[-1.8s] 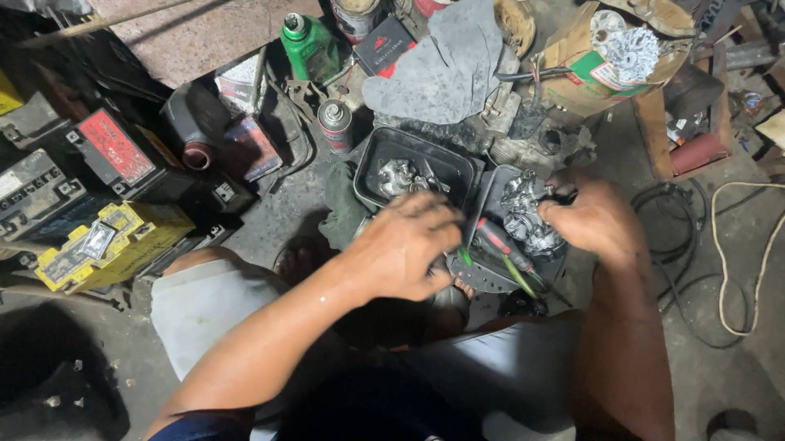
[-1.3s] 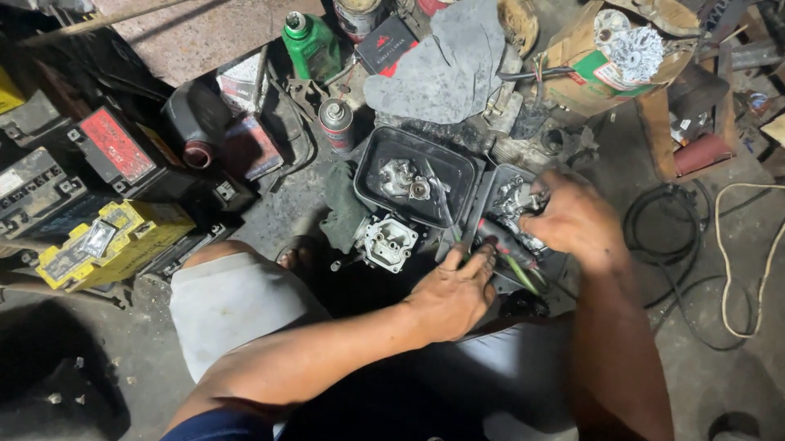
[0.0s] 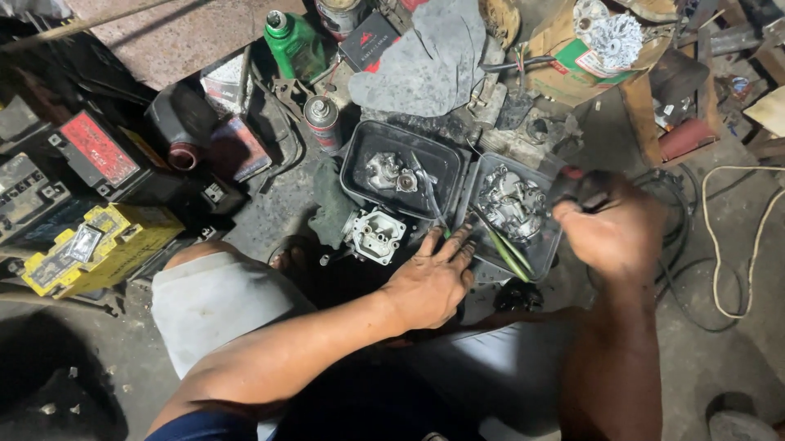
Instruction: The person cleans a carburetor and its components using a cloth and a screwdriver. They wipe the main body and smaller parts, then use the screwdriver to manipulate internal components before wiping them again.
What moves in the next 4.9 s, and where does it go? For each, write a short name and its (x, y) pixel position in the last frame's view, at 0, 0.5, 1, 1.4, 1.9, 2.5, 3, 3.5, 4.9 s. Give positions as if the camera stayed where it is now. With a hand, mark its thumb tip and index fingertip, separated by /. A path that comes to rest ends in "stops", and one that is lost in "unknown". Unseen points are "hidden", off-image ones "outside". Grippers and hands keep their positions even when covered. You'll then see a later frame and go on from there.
red and black screwdriver: (562, 190) (568, 173) (529, 136) (521, 131) (495, 139) (500, 159) stops
metal carburetor body: (513, 203) (513, 203) (513, 203) (513, 203) (513, 203) (498, 193) (514, 203) (513, 201) (527, 221)
left hand: (456, 296)/(461, 277) (457, 294)/(463, 277) (450, 302)/(461, 280) (452, 298)/(460, 281) (452, 294)/(459, 281) (454, 293)/(458, 279) (451, 293)/(456, 279) (451, 293)/(458, 281) (479, 280)/(491, 243)
right hand: (563, 202)/(569, 179) (590, 155)/(591, 164) (543, 141)/(549, 127) (529, 132)/(545, 112) (492, 146)/(520, 118) (493, 222)/(521, 164) (518, 215)/(537, 170) (505, 211)/(534, 182) (546, 215)/(558, 197)

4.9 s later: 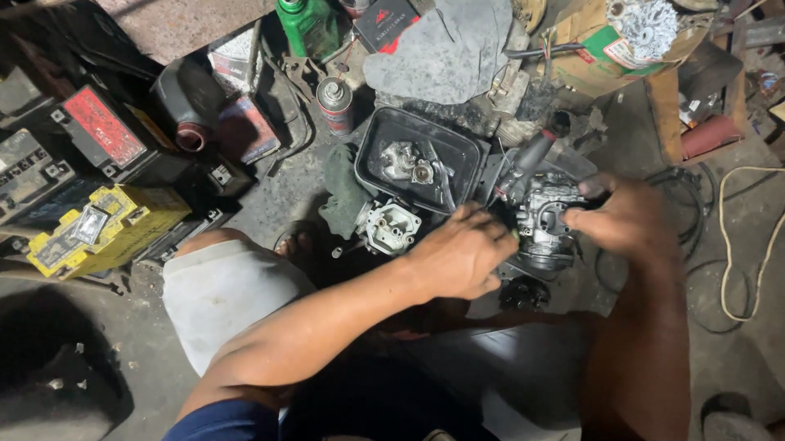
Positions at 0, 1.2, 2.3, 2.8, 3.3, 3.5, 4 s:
metal carburetor body: (547, 222) (609, 231) (610, 229) (606, 229) (568, 229) (548, 223) (533, 214)
left hand: (495, 281)/(510, 244) (527, 210)/(510, 211) (531, 201)/(520, 203) (512, 226)/(502, 227) (493, 231)/(510, 222) (480, 228)/(477, 221) (433, 180)/(438, 196)
right hand: (568, 217)/(581, 198) (639, 224)/(647, 206) (632, 223)/(641, 203) (630, 223)/(632, 201) (579, 219)/(587, 196) (553, 214)/(566, 194) (562, 200)/(572, 180)

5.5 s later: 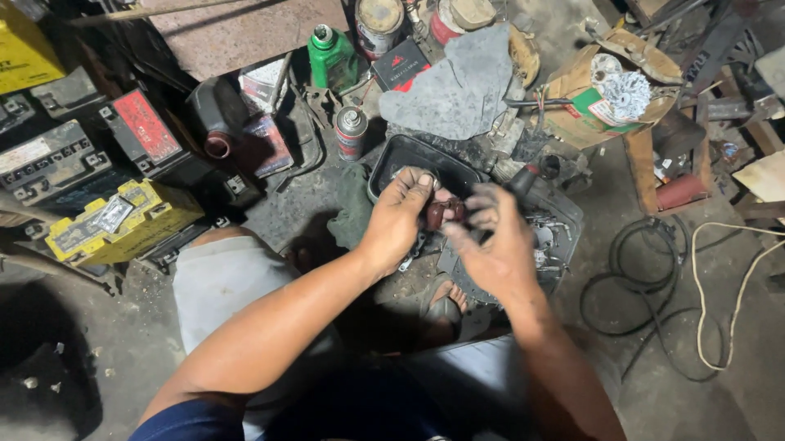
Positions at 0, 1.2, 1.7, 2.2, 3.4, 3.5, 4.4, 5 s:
reddish-brown carburetor float: (444, 213) (466, 221) (466, 220) (465, 221) (411, 243) (407, 244) stops
left hand: (420, 178)/(429, 186) (452, 205)/(458, 212) (450, 205)/(457, 214) (443, 202)/(454, 213) (373, 220)/(375, 206) (372, 224)/(378, 210) (381, 236)/(383, 227) (382, 235)/(385, 225)
right hand: (449, 229)/(483, 190) (452, 237)/(475, 192) (455, 237)/(476, 191) (456, 237)/(473, 196) (400, 259)/(414, 222) (396, 259)/(411, 223) (392, 265)/(408, 229) (393, 268)/(406, 231)

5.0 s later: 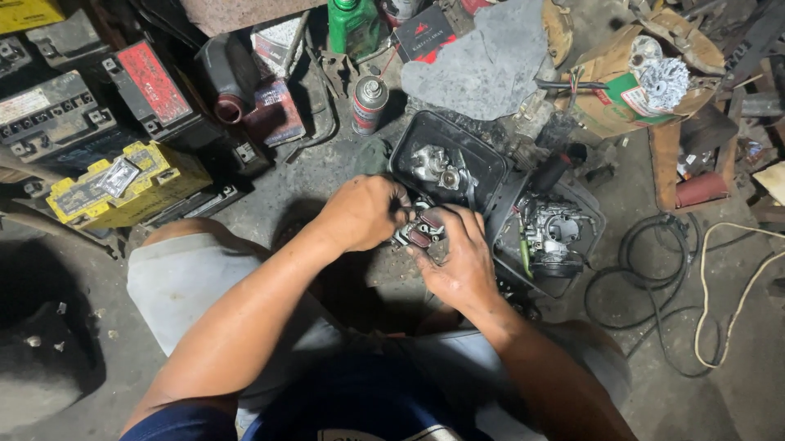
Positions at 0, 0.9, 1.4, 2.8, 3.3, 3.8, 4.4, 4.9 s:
metal carburetor body: (553, 236) (553, 236) (553, 236) (553, 236) (553, 236) (553, 236) (577, 231) (588, 226)
green-handled pliers: (524, 250) (524, 250) (524, 250) (524, 250) (524, 250) (524, 250) (535, 264) (537, 271)
left hand: (402, 217)/(404, 206) (403, 217)/(398, 211) (403, 217)/(399, 213) (405, 149)/(396, 140) (404, 141)/(388, 150) (469, 204)/(474, 180) (515, 263)/(505, 267) (532, 258)/(518, 263)
right hand: (411, 252)/(429, 214) (411, 250)/(422, 218) (413, 254)/(424, 216) (477, 237)/(485, 202) (599, 211)/(611, 201) (540, 271)/(589, 222) (605, 238)/(642, 224) (617, 227)/(641, 220)

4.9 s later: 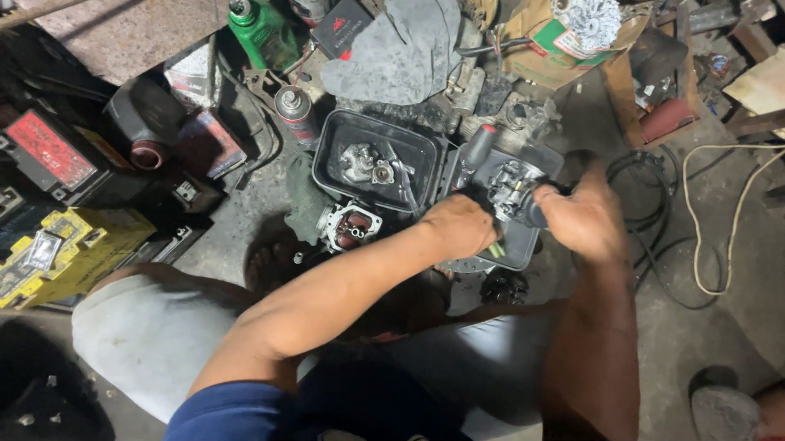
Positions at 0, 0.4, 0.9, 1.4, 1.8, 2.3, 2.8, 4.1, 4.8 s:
metal carburetor body: (518, 192) (516, 200) (487, 222) (473, 221) (474, 206) stops
green-handled pliers: (493, 245) (488, 234) (493, 209) (438, 199) (435, 207) (459, 210) (465, 179) (507, 185) (446, 180)
black plastic tray: (375, 159) (375, 159) (375, 159) (375, 159) (375, 159) (375, 159) (375, 159) (385, 165) (381, 139)
metal carburetor bowl cover: (365, 164) (365, 164) (365, 164) (365, 164) (365, 164) (365, 164) (365, 164) (375, 170) (372, 147)
left hand: (482, 234)/(473, 241) (456, 228)/(479, 223) (445, 193)/(463, 182) (391, 196)/(406, 177) (392, 201)/(410, 181) (414, 203)/(431, 186) (426, 210)/(435, 187) (339, 162)/(325, 143) (326, 156)/(321, 129)
right hand: (544, 188)/(573, 173) (541, 195)/(560, 171) (477, 246)/(509, 203) (478, 255)/(497, 204) (471, 242)/(500, 193) (495, 243)/(519, 198) (477, 224)/(511, 157) (482, 170)/(541, 150) (463, 165)/(460, 165)

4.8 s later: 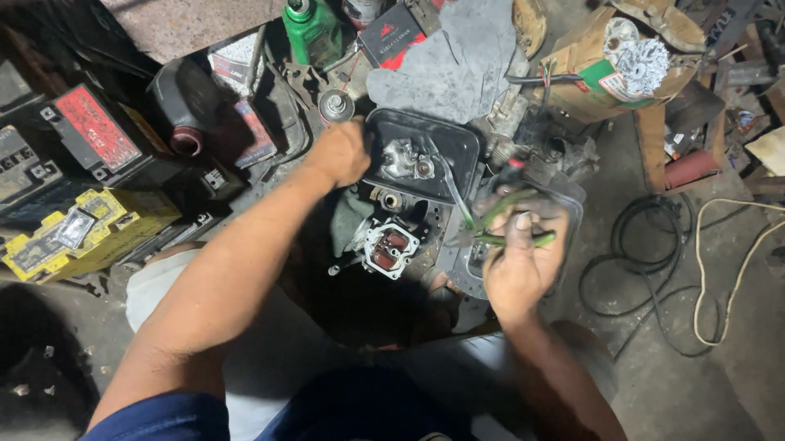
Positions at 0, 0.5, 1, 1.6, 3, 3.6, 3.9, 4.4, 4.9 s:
green-handled pliers: (505, 223) (453, 206) (455, 195) (422, 182) (409, 186) (410, 194) (423, 202) (460, 209) (465, 208)
black plastic tray: (417, 154) (425, 153) (426, 145) (424, 138) (424, 135) (424, 135) (423, 138) (421, 163) (415, 163)
metal carburetor bowl cover: (406, 160) (411, 160) (410, 149) (409, 144) (410, 144) (411, 144) (408, 146) (405, 168) (400, 170)
left hand: (361, 164)/(359, 137) (368, 153)/(366, 136) (365, 142)/(364, 128) (368, 143)/(365, 130) (370, 144)/(367, 133) (366, 142)/(365, 133) (365, 147)/(363, 133) (359, 162)/(359, 149) (371, 159)/(359, 123)
right hand: (528, 214)/(525, 212) (453, 203)/(460, 175) (473, 182)/(468, 168) (428, 183)/(432, 155) (409, 190)/(413, 156) (400, 199)/(403, 178) (408, 206)/(412, 185) (433, 209)/(443, 190) (441, 211)/(459, 190)

